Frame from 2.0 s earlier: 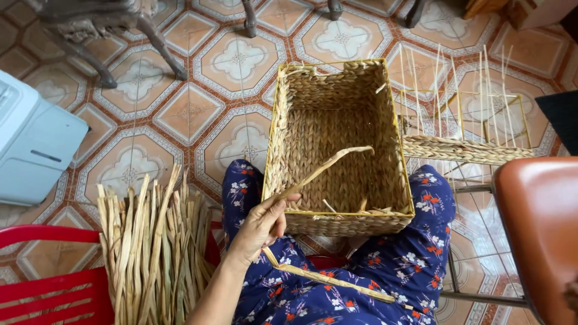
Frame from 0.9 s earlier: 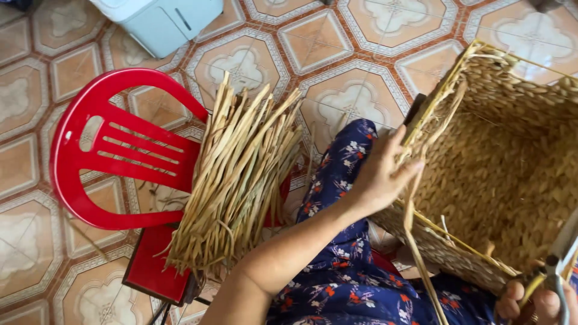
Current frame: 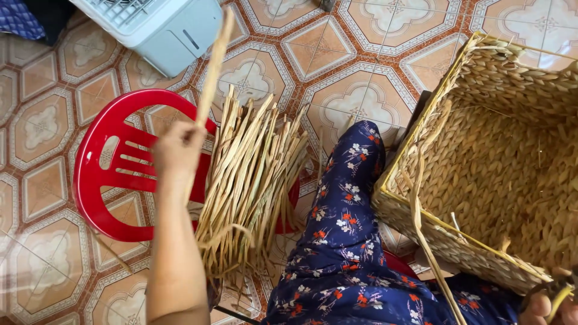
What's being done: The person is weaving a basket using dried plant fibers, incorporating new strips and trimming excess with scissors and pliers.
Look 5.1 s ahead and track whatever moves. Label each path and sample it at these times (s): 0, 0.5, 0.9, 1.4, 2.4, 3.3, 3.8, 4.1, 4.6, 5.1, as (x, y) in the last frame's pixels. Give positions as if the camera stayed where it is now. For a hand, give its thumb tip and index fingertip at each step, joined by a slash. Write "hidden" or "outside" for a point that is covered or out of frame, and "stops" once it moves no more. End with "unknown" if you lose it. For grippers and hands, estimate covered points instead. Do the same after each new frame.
metal scissors: (560, 291) (468, 273) (436, 248) (501, 245) (563, 245) (541, 256) stops
thick tapered dried fiber strip: (204, 108) (176, 96) (249, 129) (274, 137) (438, 205) (460, 198) stops
left hand: (200, 130)/(197, 131) (39, 129)/(46, 104) (157, 138)/(172, 121) (194, 134)/(208, 123) (437, 185)/(466, 176) (240, 166)/(237, 166) (236, 159)/(232, 156) (228, 152)/(225, 149) (250, 161)/(243, 156) (244, 159)/(239, 151)
right hand: (553, 300)/(538, 275) (469, 309)/(465, 264) (428, 264)/(429, 227) (491, 267)/(487, 239) (554, 267)/(540, 249) (534, 264)/(532, 254) (532, 264)/(531, 257) (534, 268)/(532, 258) (536, 272)/(532, 260) (529, 264)/(525, 252)

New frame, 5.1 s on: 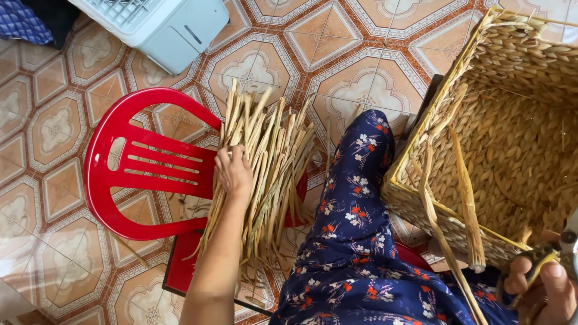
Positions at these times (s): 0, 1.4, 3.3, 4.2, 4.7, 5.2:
metal scissors: (560, 253) (481, 213) (373, 174) hidden hidden hidden
flat dried fiber strip: (237, 144) (356, 108) (188, 50) (266, 127) (427, 146) (499, 217)
left hand: (248, 157)/(243, 149) (297, 123)/(306, 110) outside (272, 149)/(261, 141) (388, 158)/(396, 150) (452, 213)/(465, 207)
right hand: (547, 259)/(543, 246) (459, 241)/(475, 190) (392, 180)/(350, 173) unknown

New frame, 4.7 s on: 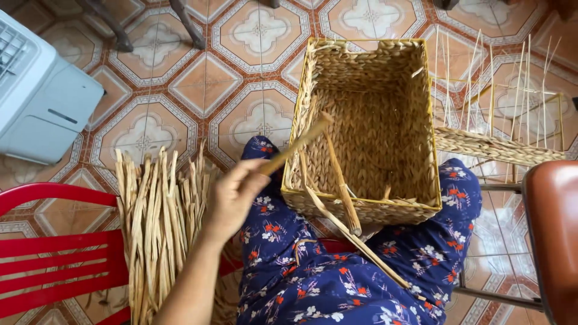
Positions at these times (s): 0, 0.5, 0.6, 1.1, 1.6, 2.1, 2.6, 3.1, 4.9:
thick tapered dried fiber strip: (342, 185) (342, 185) (342, 185) (342, 185) (342, 185) (342, 185) (342, 185) (342, 185) (357, 184)
flat dried fiber strip: (284, 155) (366, 189) (377, 196) (371, 199) (362, 188) (359, 198) (359, 203) (356, 194) outside
left hand: (260, 176)/(265, 167) (318, 199)/(326, 190) (322, 203)/(333, 197) (338, 197)/(338, 185) (350, 189)/(340, 183) (349, 196)/(341, 195) (347, 190)/(347, 187) (344, 190)/(340, 191) (367, 209)/(378, 202)

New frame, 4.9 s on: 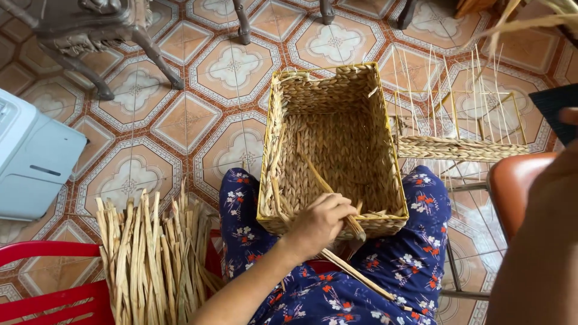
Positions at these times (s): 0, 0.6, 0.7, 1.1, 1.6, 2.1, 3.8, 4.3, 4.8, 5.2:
thick tapered dried fiber strip: (332, 197) (230, 203) (243, 208) (261, 190) (338, 199) (330, 191) (332, 166) (332, 149) (182, 86) (369, 107)
flat dried fiber strip: (533, 23) (335, 167) (336, 164) (324, 165) stops
left hand: (347, 220)/(356, 212) (222, 217)/(208, 201) (229, 223)/(213, 208) (257, 210)/(253, 197) (330, 208)/(324, 198) (329, 202)/(325, 195) (96, 171)/(101, 167) outside (101, 150)/(127, 120) (338, 227)/(337, 214)
right hand: (510, 109)/(496, 104) (327, 209)/(318, 208) (329, 210)/(320, 211) (369, 179)/(354, 168) (342, 211)/(347, 195) (342, 197)/(344, 191) unknown

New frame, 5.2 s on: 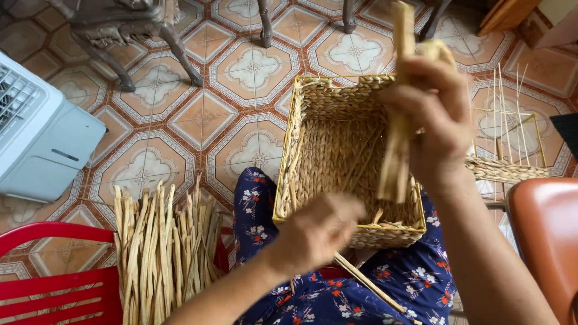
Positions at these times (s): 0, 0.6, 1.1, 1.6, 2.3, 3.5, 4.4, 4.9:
metal scissors: hidden hidden hidden hidden hidden outside (407, 201) outside
long bent dried fiber strip: (341, 260) (376, 247) (359, 187) (367, 179) (364, 177) (356, 166) (370, 171) (373, 164)
thick tapered dried fiber strip: (400, 113) (356, 172) (354, 147) stops
left hand: (358, 228)/(358, 215) (349, 253)/(352, 249) (337, 203)/(343, 193) (369, 196)/(363, 184) (363, 175)/(355, 174) (358, 161)/(357, 157) (375, 166)/(369, 159) (375, 159)/(370, 154)
right hand: (374, 110)/(376, 96) (352, 225)/(344, 202) (381, 186)/(378, 175) (375, 187)/(372, 182) (372, 174)/(374, 168) (558, 307)/(565, 285) (398, 233)/(409, 198) (569, 279)/outside

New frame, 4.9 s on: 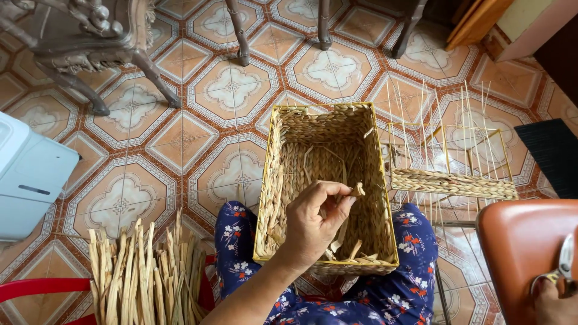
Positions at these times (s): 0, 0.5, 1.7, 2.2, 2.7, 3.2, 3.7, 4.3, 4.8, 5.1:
metal scissors: (562, 271) (560, 275) (560, 275) (560, 275) (560, 275) (560, 275) (560, 275) (562, 261) (434, 226) (360, 224)
long bent dried fiber strip: (352, 191) (365, 204) (338, 186) (341, 194) (188, 129) (374, 179) (354, 202) (300, 156) (338, 191) (342, 197)
left hand: (352, 198)/(346, 193) (362, 210)/(358, 204) (192, 169)/(203, 168) (14, 182)/(26, 174) (144, 118)/(171, 125) (368, 183)/(376, 158) (355, 211)/(361, 212) (297, 167)/(300, 169) (336, 196)/(339, 197) (338, 205)/(343, 203)
right hand: (546, 277)/(561, 278) (373, 223)/(379, 205) (492, 194)/(487, 194) unknown

